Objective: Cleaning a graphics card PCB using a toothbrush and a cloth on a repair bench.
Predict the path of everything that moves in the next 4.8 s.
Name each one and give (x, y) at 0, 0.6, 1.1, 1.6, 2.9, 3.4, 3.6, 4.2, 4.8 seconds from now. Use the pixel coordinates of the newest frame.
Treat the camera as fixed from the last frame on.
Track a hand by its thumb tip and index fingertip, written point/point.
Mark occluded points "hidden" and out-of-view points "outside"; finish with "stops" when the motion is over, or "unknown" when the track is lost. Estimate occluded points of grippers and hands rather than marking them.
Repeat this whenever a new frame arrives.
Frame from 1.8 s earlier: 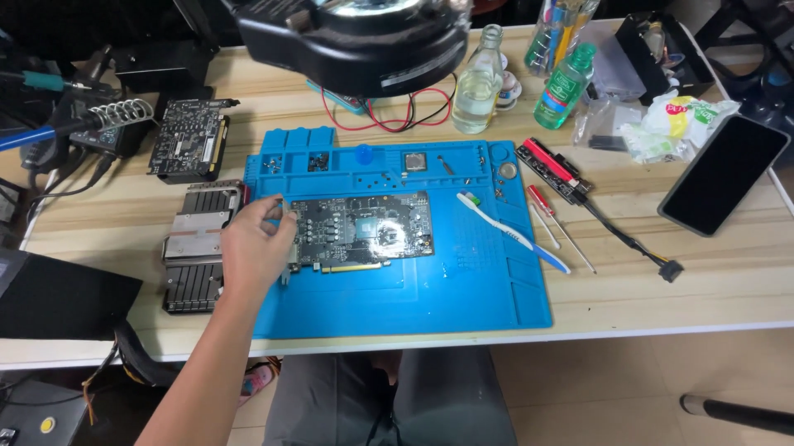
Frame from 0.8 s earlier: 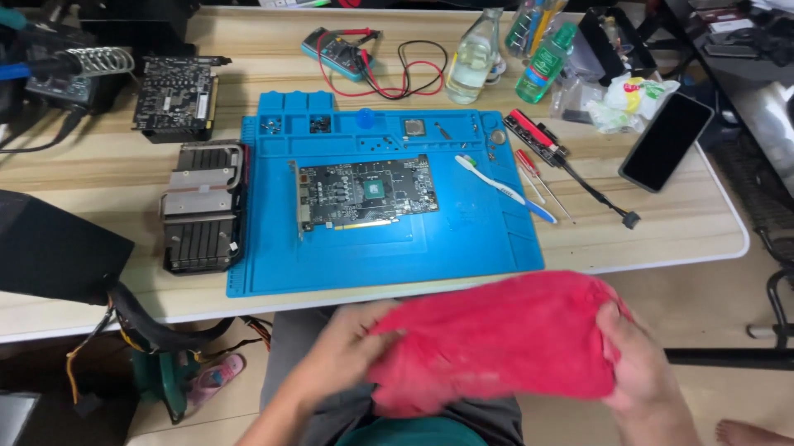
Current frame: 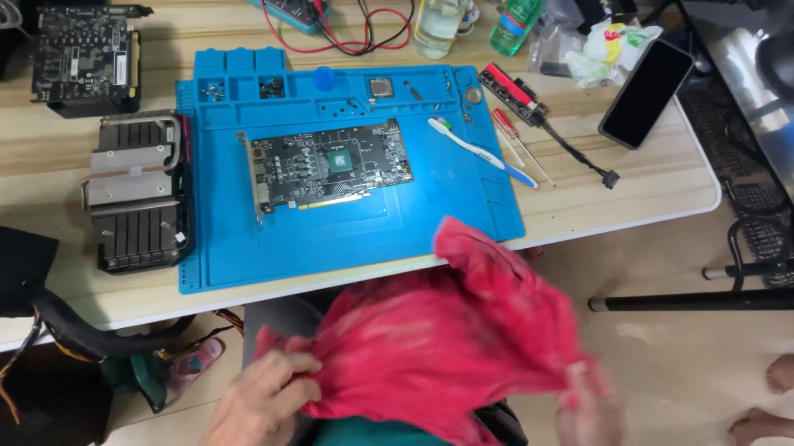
red cloth: (440, 341) (398, 336) (424, 367) (403, 337) (381, 346) (441, 276) (424, 282) (460, 361) (450, 310)
left hand: (304, 397)/(318, 392) (395, 372)/(382, 364) (360, 350)/(354, 345) (380, 378)/(378, 345) (358, 304)/(377, 311) (369, 241)/(373, 235) (368, 218)/(373, 213) (403, 376)/(417, 331) (354, 297)/(367, 259)
right hand: (562, 356)/(557, 361) (467, 398)/(470, 371) (533, 360)/(518, 350) (460, 379)/(456, 347) (406, 361)/(406, 339) (504, 264)/(493, 261) (505, 271)/(471, 264) (545, 352)/(504, 313) (568, 305)/(528, 272)

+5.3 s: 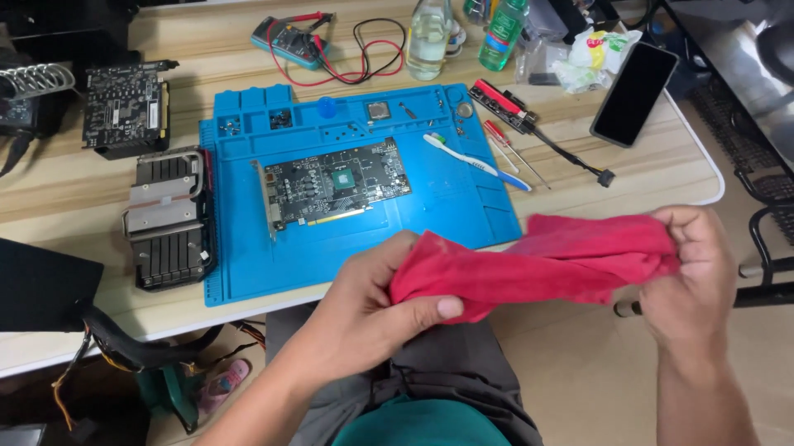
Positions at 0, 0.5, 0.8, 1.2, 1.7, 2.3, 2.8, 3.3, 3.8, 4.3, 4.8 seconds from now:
bare graphics card PCB with green chip: (335, 186) (335, 186) (335, 186) (335, 186) (335, 186) (335, 186) (335, 186) (332, 193) (358, 120) (495, 92) (354, 157)
red cloth: (527, 266) (455, 339) (477, 312) (449, 323) (407, 334) (372, 309) (348, 234) (346, 209) (362, 242) (394, 222) (390, 230)
left hand: (456, 300)/(450, 276) (429, 319)/(455, 302) (446, 379)/(432, 310) (389, 308)/(400, 311) (372, 288)/(411, 284) (325, 246)/(350, 258) (302, 229)/(322, 237) (330, 263)/(323, 251) (359, 264)/(359, 258) (318, 186)/(319, 176) (360, 274)/(352, 242)
right hand: (614, 250)/(631, 227) (478, 284)/(475, 290) (490, 276)/(489, 277) (515, 297)/(534, 297) (524, 345)/(468, 259) (455, 338)/(431, 294) (397, 214)/(390, 203) (361, 201)/(344, 153) (393, 130)/(391, 102) (525, 113)/(536, 78) (399, 162)/(402, 131)

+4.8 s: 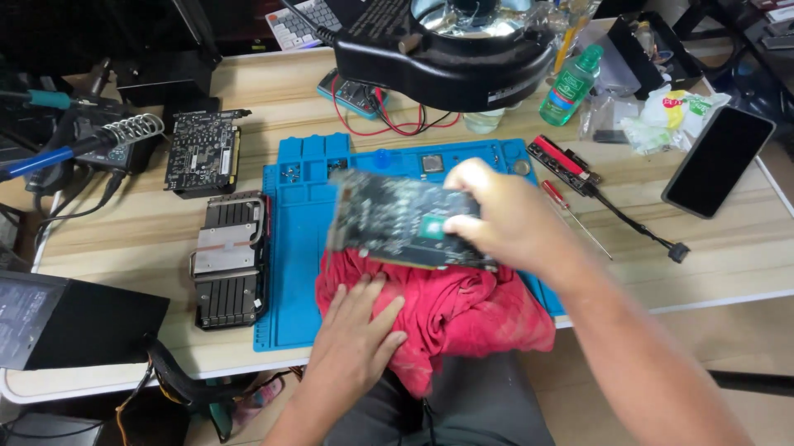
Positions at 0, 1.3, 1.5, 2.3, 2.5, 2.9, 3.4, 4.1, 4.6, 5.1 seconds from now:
bare graphics card PCB with green chip: (409, 223) (394, 245) stops
clear glass bottle: (484, 121) (484, 121) (484, 121) hidden hidden hidden hidden (413, 118) (410, 125) (408, 124)
left hand: (403, 333)/(397, 298) (315, 235)/(323, 257) (323, 237)/(329, 260) (316, 239)/(316, 264) (315, 237)/(313, 264) (318, 239)/(316, 266) (317, 237)/(319, 262) (319, 238)/(322, 264) (318, 238)/(315, 265) (319, 237)/(321, 260)
right hand: (453, 228)/(458, 196) (377, 378)/(379, 363) (372, 384)/(377, 336) (493, 270)/(487, 253) (530, 235)/(529, 214) (495, 126)/(516, 97) (447, 93)/(463, 65) (471, 157)/(480, 141) (469, 167)/(477, 155) (458, 161)/(464, 151)

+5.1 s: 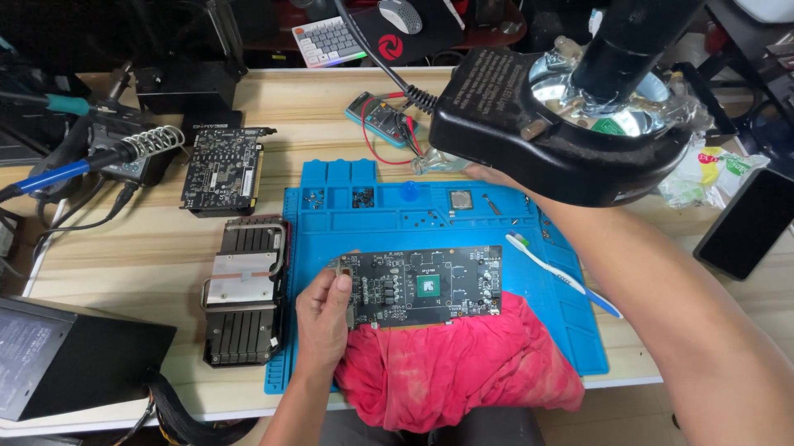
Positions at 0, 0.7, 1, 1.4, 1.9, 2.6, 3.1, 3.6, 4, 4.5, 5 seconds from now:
white and blue toothbrush: (563, 276) (563, 276) (563, 276) (563, 276) (563, 276) (563, 276) (563, 276) (563, 276) (563, 276) (562, 276) (497, 200)
right hand: (485, 199)/(493, 190) (467, 165)/(473, 161) (462, 173)/(440, 138) (445, 179)/(442, 142) (440, 175)/(438, 144) (449, 175)/(439, 133) (476, 161)/(492, 135) (510, 167)/(529, 154) (543, 181)/(564, 183) (565, 285)/(569, 274) (515, 206)/(501, 184)

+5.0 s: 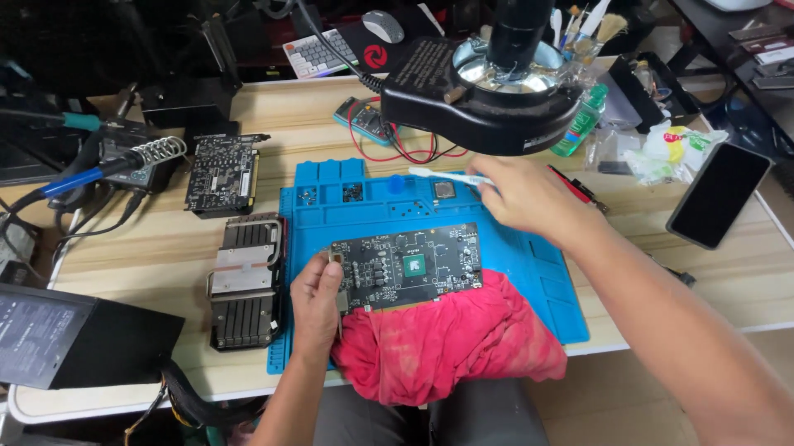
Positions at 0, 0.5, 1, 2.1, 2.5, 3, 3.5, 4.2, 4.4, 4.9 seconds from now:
white and blue toothbrush: (465, 178) (437, 169) (455, 185) (477, 231) (480, 201) (440, 163) (449, 164) (494, 232) (501, 234) (500, 253)
right hand: (484, 184)/(471, 166) (444, 162)/(447, 170) (472, 188)/(463, 185) (498, 235)/(485, 228) (497, 204)/(486, 199) (452, 162)/(446, 168) (466, 168)/(459, 168) (512, 234)/(497, 229) (519, 238)/(505, 234) (519, 257)/(507, 254)

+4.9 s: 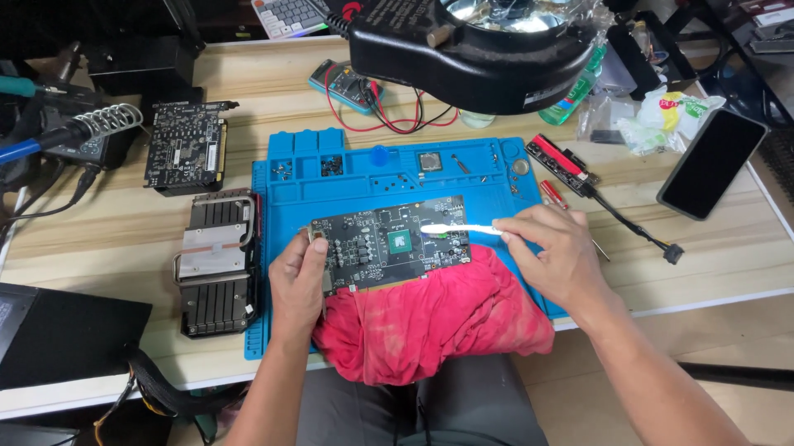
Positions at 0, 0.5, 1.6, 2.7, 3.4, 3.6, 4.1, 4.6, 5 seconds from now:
white and blue toothbrush: (490, 229) (490, 238) (430, 141) (449, 199) (477, 197) (487, 204) (435, 137) (424, 138) (457, 169)
right hand: (509, 233)/(496, 230) (513, 241)/(500, 236) (434, 142)/(433, 141) (469, 201)/(460, 198) (494, 205)/(483, 203) (504, 205)/(493, 202) (443, 136)/(441, 139) (430, 137)/(435, 143) (475, 172)/(468, 167)

